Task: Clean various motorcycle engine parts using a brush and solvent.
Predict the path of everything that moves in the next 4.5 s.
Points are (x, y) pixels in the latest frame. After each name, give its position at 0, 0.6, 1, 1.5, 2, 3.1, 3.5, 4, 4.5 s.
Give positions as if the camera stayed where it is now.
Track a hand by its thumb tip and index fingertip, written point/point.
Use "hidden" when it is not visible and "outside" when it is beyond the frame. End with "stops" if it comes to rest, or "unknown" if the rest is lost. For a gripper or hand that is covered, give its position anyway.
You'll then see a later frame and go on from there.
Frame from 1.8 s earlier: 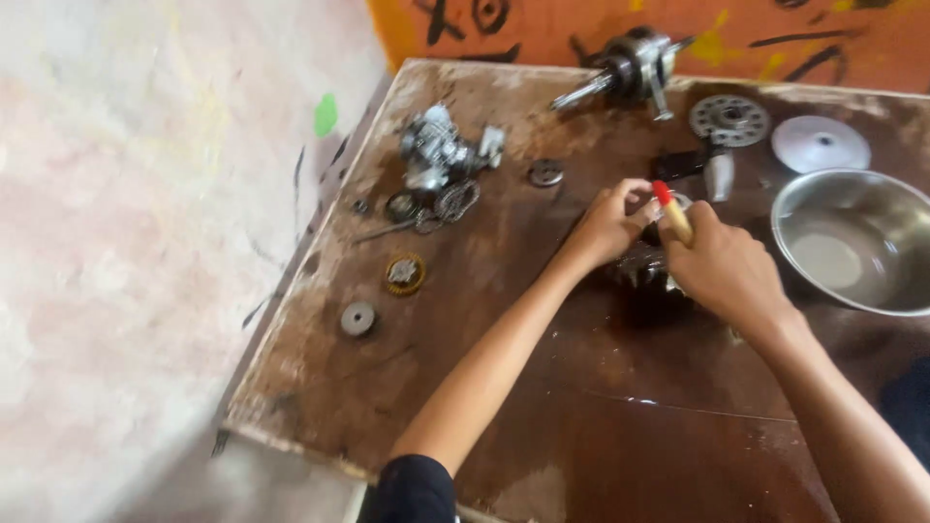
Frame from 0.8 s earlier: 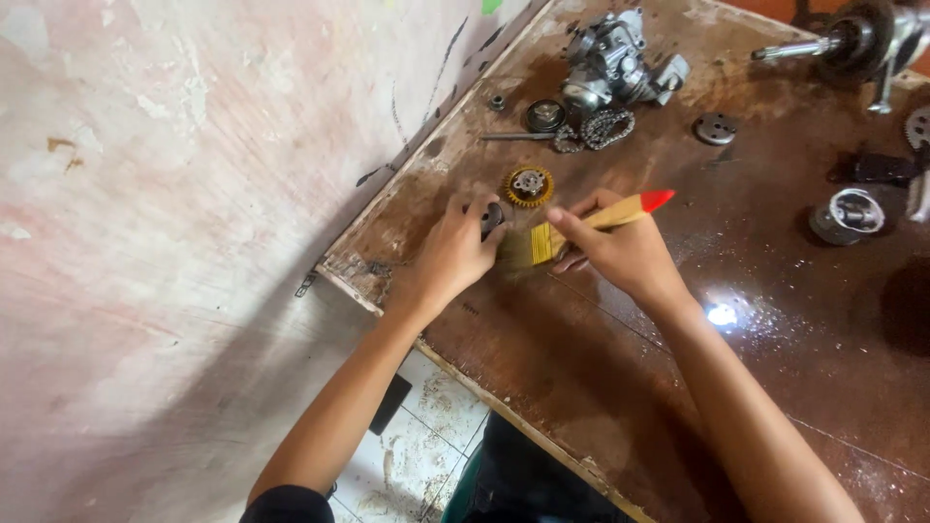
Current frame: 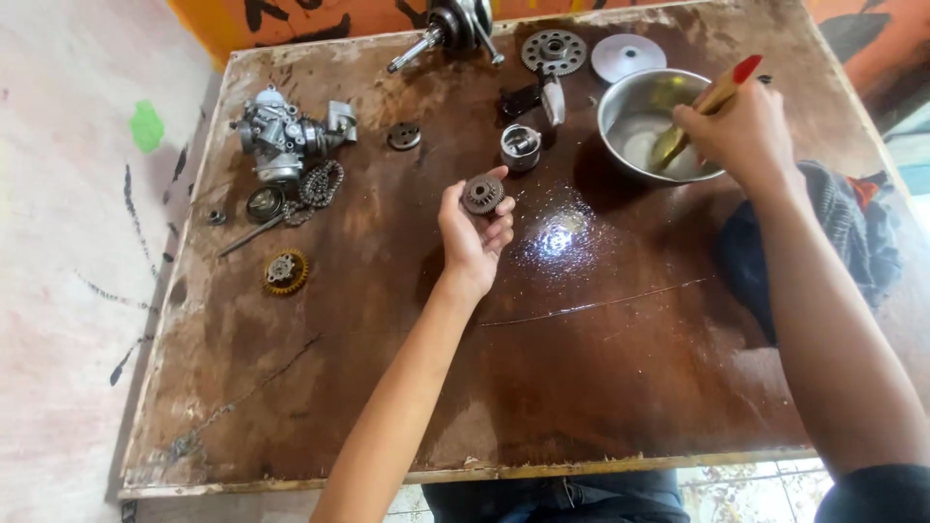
wooden paintbrush with red tip: (703, 110) (552, 205) (573, 199) (570, 194) (556, 206) (556, 203) (550, 221) (547, 232) (553, 220)
left hand: (463, 180)/(507, 175) (466, 169)/(503, 190) (458, 167)/(494, 161) (457, 164)/(492, 152) (458, 161)/(489, 147) (442, 165)/(480, 153) (445, 167)/(479, 161) (442, 168)/(472, 159) (453, 166)/(482, 145)
right hand: (682, 107)/(699, 121) (545, 193)/(557, 202) (553, 193)/(564, 206) (555, 186)/(569, 198) (553, 190)/(567, 201) (539, 197)/(551, 204) (543, 199)/(559, 207) (542, 205)/(554, 213) (545, 195)/(557, 204)

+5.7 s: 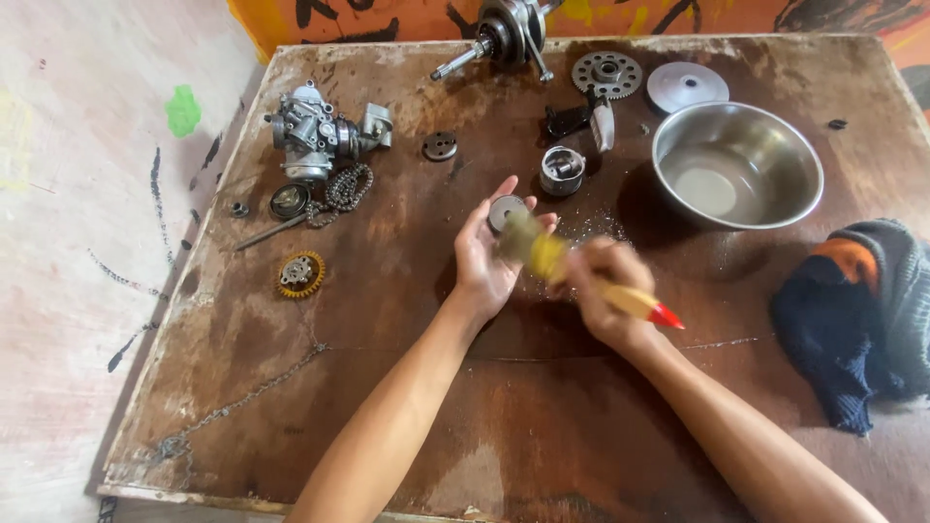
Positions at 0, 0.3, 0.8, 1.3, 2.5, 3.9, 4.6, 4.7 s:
wooden paintbrush with red tip: (584, 278) (593, 264) (607, 249) (607, 252) (594, 260) (594, 258) (600, 263) (584, 269)
left hand: (480, 197)/(514, 177) (491, 194)/(515, 173) (491, 195)/(509, 189) (499, 196)/(507, 187) (474, 190)/(495, 197) (487, 206)/(515, 191) (510, 210)/(485, 160) (508, 202)/(484, 157)

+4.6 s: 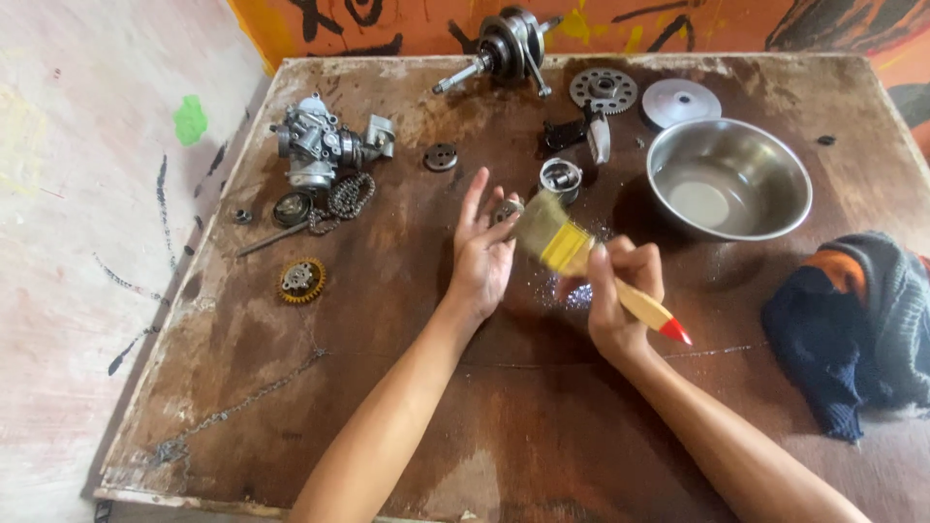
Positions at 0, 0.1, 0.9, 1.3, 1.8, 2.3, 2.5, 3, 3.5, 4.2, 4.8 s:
wooden paintbrush with red tip: (597, 270) (582, 277) (594, 262) (572, 292) (585, 282) (578, 287) (570, 298) (574, 296) (583, 288) (573, 299) (596, 265)
left hand: (510, 219)/(486, 171) (507, 212)/(485, 168) (487, 202)/(521, 203) (493, 201)/(496, 203) (489, 201)/(489, 208) (484, 195)/(511, 204) (480, 199)/(491, 206) (480, 197)/(491, 204) (478, 199)/(505, 208) (478, 205)/(491, 207) (489, 208)/(509, 203)
right hand: (585, 258)/(600, 265) (585, 259)/(598, 265) (572, 254)/(589, 260) (571, 265)/(584, 272) (581, 258)/(595, 266) (570, 265)/(583, 271) (570, 272)/(584, 280) (572, 263)/(586, 272) stops

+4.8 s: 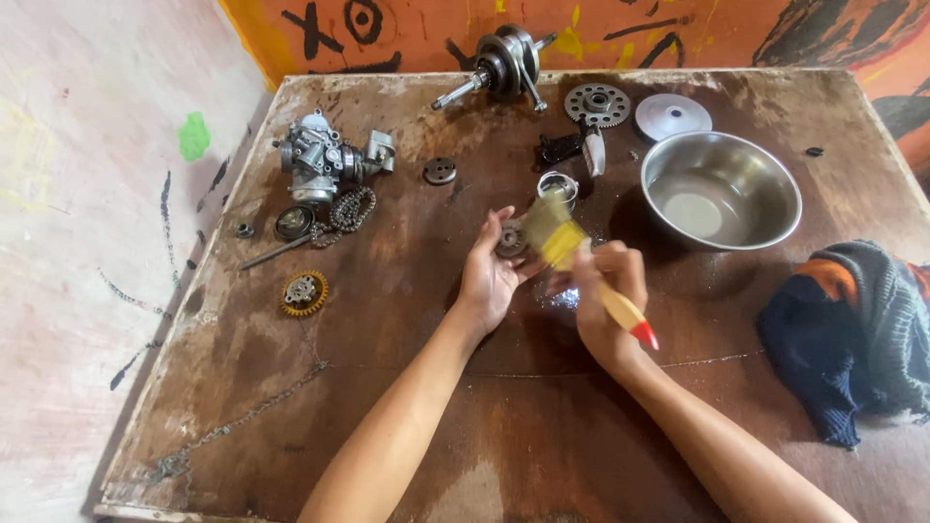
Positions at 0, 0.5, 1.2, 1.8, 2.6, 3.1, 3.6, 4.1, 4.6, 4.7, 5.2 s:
wooden paintbrush with red tip: (590, 272) (569, 286) (652, 248) (787, 163) (588, 286) (579, 282) (580, 283) (583, 283) (598, 271) (584, 283) (583, 281)
small gray metal gear: (510, 240) (505, 240) (516, 245) (542, 241) (519, 233) (503, 239) stops
left hand: (485, 218)/(505, 213) (482, 213)/(517, 207) (506, 226)/(520, 211) (538, 228)/(551, 223) (497, 218)/(522, 210) (487, 222)/(514, 215) (478, 219)/(511, 211) stops
right hand: (569, 272)/(581, 276) (560, 277)/(572, 285) (629, 225)/(643, 243) (763, 142)/(774, 159) (586, 258)/(598, 268) (568, 268)/(585, 274) (574, 270)/(589, 277) (581, 265)/(592, 271) (592, 255)/(604, 261) (577, 267)/(591, 274) (580, 259)/(594, 265)

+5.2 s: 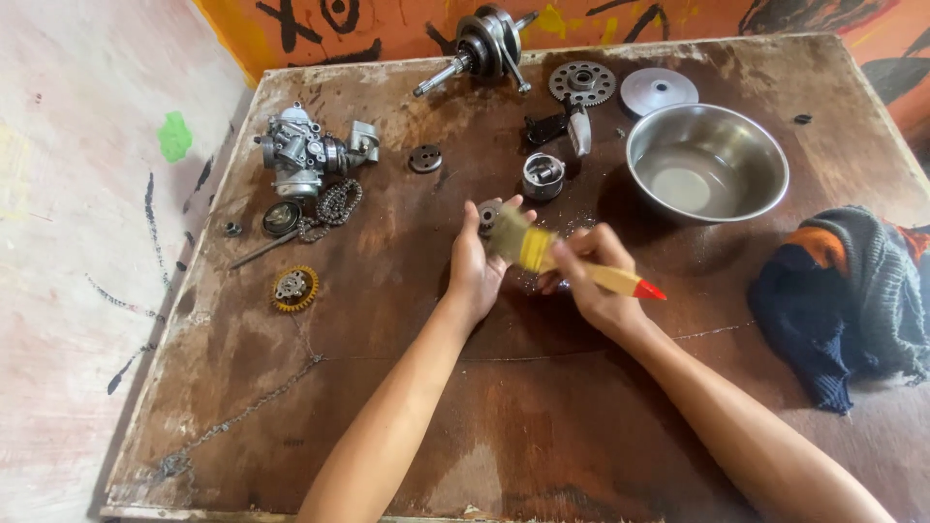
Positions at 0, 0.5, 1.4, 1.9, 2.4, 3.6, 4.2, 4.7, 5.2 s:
left hand: (467, 204)/(502, 198) (472, 205)/(510, 198) (472, 204)/(519, 199) (473, 206)/(507, 200) (471, 206)/(501, 198) (489, 206)/(501, 206) (492, 198)/(498, 208) (482, 201)/(491, 209) (453, 200)/(494, 211)
right hand: (569, 241)/(583, 246) (567, 245)/(582, 252) (565, 247)/(575, 252) (572, 240)/(586, 248) (553, 255)/(565, 261) (575, 240)/(589, 243) (561, 259)/(577, 266) (566, 256)/(586, 265) (564, 264)/(578, 270)

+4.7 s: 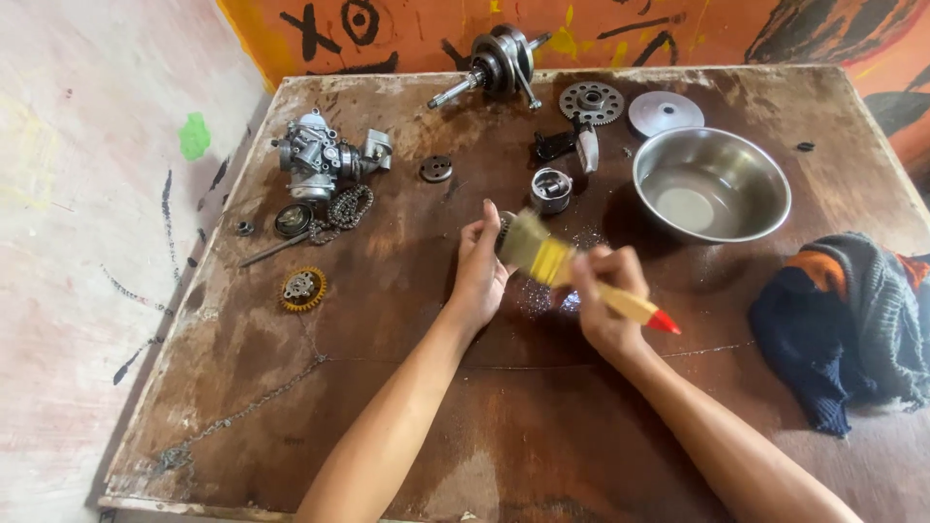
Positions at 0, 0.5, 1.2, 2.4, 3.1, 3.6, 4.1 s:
wooden paintbrush with red tip: (586, 280) (584, 281) (576, 290) (767, 179) (575, 262) (581, 274) (591, 272)
small gray metal gear: (506, 232) (497, 234) (492, 236) (527, 243) (500, 245) (504, 237) (505, 233)
left hand: (486, 211)/(495, 219) (457, 208)/(497, 221) (449, 210)/(490, 218) (527, 219)/(509, 222) (489, 220)/(494, 214) (491, 216)/(493, 215) (469, 206)/(513, 209)
right hand: (567, 268)/(586, 277) (565, 274)/(579, 281) (554, 281)/(572, 289) (752, 156)/(773, 163) (558, 248)/(570, 253) (572, 258)/(585, 269) (585, 255)/(599, 266)

